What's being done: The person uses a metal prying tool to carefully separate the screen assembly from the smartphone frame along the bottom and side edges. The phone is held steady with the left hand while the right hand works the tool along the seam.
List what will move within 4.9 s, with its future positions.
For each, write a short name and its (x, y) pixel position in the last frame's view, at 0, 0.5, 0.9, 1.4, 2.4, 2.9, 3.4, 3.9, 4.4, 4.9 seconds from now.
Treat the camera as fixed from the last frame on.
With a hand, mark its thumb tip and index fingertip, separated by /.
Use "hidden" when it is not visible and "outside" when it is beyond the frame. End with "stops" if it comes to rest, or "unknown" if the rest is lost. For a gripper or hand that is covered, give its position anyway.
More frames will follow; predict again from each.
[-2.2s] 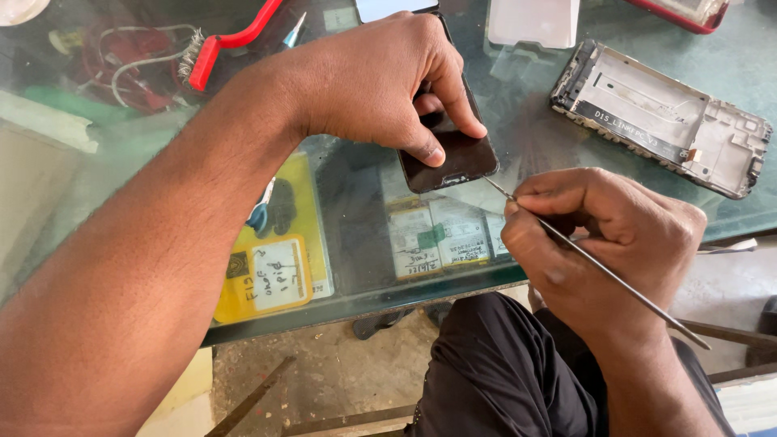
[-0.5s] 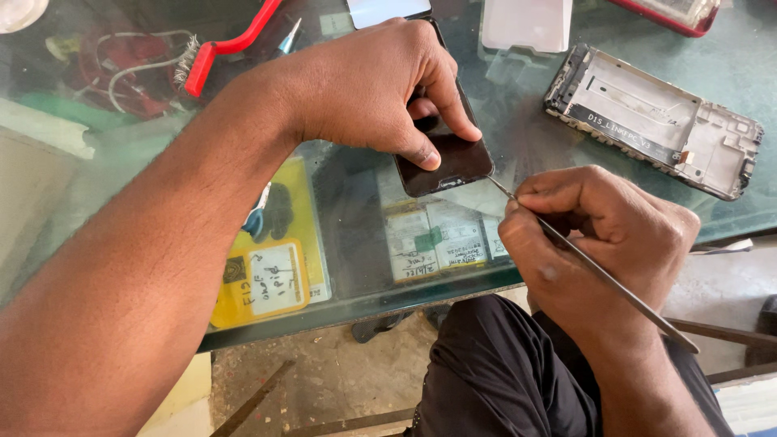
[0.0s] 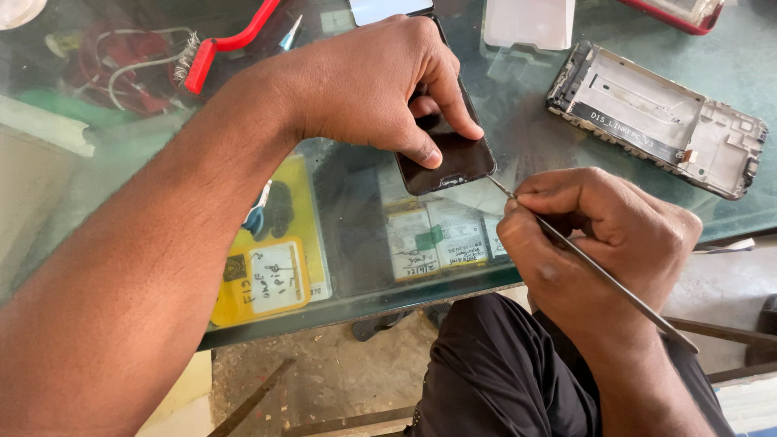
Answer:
thin metal prying tool: (592, 263) (592, 266) (591, 265) (589, 267) (591, 267) (591, 265) (592, 265) (606, 264) (597, 264) (630, 259)
black smartphone screen assembly: (436, 126) (436, 127) (436, 126) (436, 127) (435, 126) (437, 127) (437, 126) (433, 127) (430, 110) (441, 117)
left hand: (429, 168)/(472, 136) (427, 168)/(473, 135) (428, 170)/(471, 136) (425, 170)/(471, 135) (428, 171)/(474, 136) (429, 171)/(475, 135) (430, 171)/(473, 136) (424, 173)/(473, 136) (457, 157)/(486, 135) (468, 171)/(474, 155)
right hand: (520, 197)/(528, 199) (520, 200)/(528, 199) (522, 198)/(530, 201) (518, 199)/(526, 201) (521, 196)/(529, 202) (523, 193)/(534, 199) (524, 192)/(535, 198) (533, 193)/(540, 195) (523, 193)/(535, 191) (544, 189)/(559, 201)

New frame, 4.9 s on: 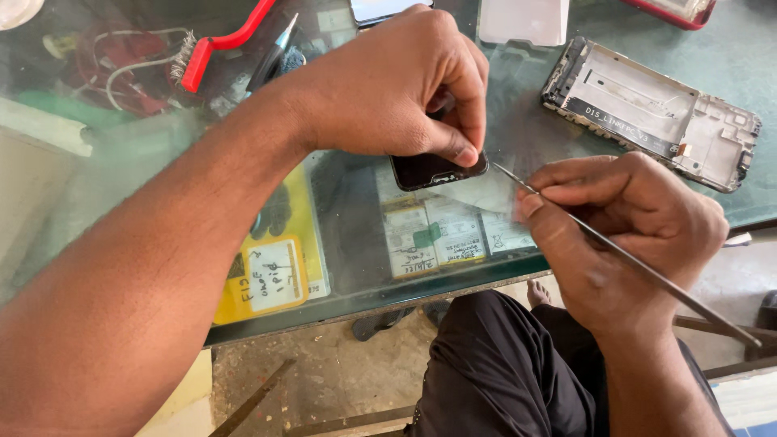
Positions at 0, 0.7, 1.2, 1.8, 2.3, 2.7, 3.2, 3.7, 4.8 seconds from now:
thin metal prying tool: (625, 254) (605, 256) (592, 257) (591, 256) (591, 255) (594, 254) (590, 270) (587, 268) (573, 270)
black smartphone screen assembly: (437, 114) (432, 98) (435, 114) stops
left hand: (465, 168)/(470, 152) (480, 148)/(481, 128) (468, 158)/(470, 133) (465, 159)/(465, 135) (464, 161)/(463, 138) (456, 169)/(461, 148) stops
right hand: (540, 185)/(555, 196) (522, 192)/(533, 192) (518, 195)/(525, 191) (519, 197)/(526, 193) (518, 196)/(529, 196) (525, 185)/(535, 189) (514, 203)/(519, 203) (516, 199)/(521, 195) (511, 202)/(517, 194)

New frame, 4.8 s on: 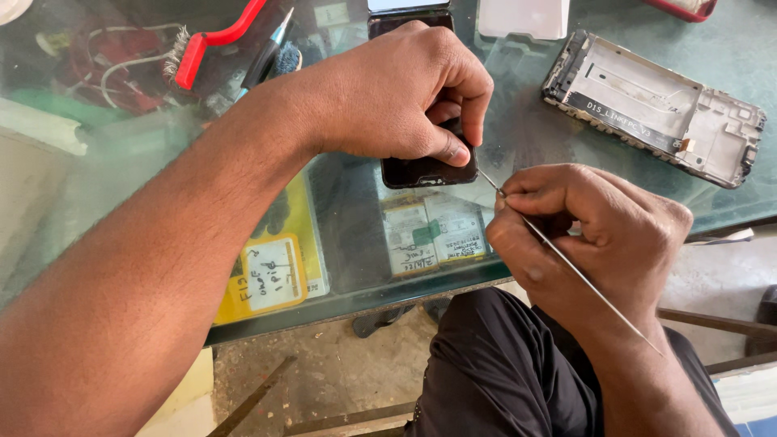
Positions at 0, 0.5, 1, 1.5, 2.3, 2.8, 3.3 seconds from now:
thin metal prying tool: (574, 267) (584, 269) (586, 268) (588, 262) (655, 129) (471, 55) (426, 78)
left hand: (458, 163)/(461, 143) (456, 162)/(459, 143) (458, 163)/(458, 143) (456, 164)/(459, 144) (505, 184)/(528, 157) (459, 150)/(464, 127) (451, 181)/(461, 162)
right hand: (512, 199)/(517, 191) (510, 197)/(519, 193) (512, 204)/(520, 197) (516, 197)/(522, 195) (534, 150)/(543, 139) (529, 155)/(539, 145) (532, 161)/(538, 155)

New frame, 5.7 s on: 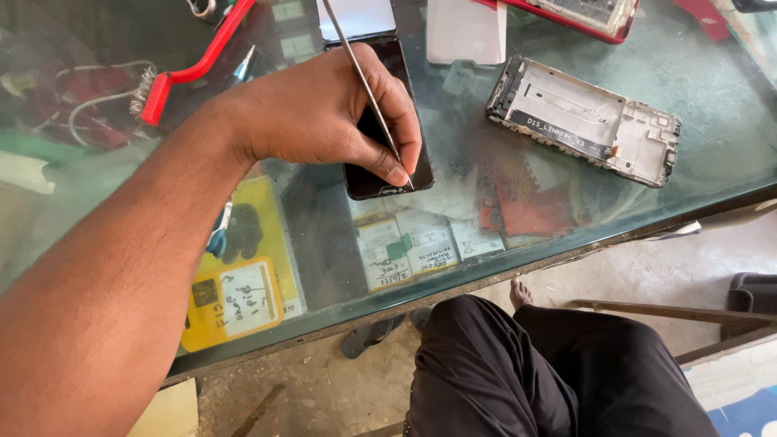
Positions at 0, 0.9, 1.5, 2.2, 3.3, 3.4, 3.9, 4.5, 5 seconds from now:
thin metal prying tool: (365, 85) (362, 79) (378, 84) (387, 69) (576, 212) (578, 225) (554, 242) (518, 271) (526, 277)
left hand: (398, 188)/(407, 172) (401, 190)/(405, 174) (407, 187)/(412, 173) (416, 186)/(431, 153) (411, 172)/(431, 136) (413, 187)/(446, 144) (414, 182)/(422, 139) (409, 179)/(418, 143) (412, 183)/(421, 147)

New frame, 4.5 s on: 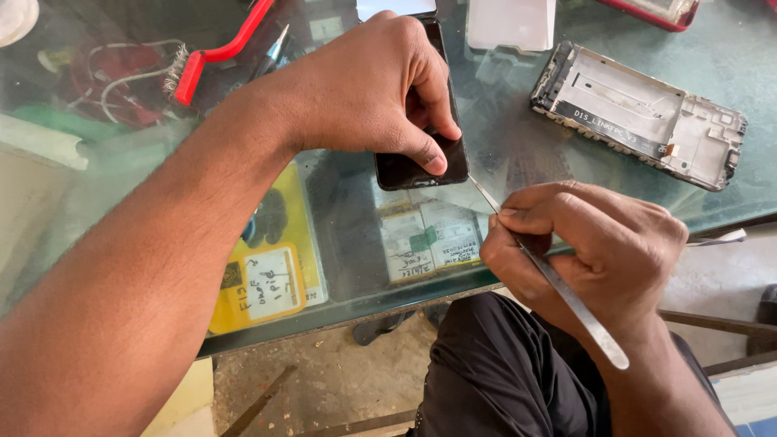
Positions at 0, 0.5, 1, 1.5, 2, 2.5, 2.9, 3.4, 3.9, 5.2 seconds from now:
thin metal prying tool: (549, 272) (558, 279) (550, 280) (530, 282) (548, 281) (537, 279) (551, 279) (537, 273) (542, 274) (544, 272)

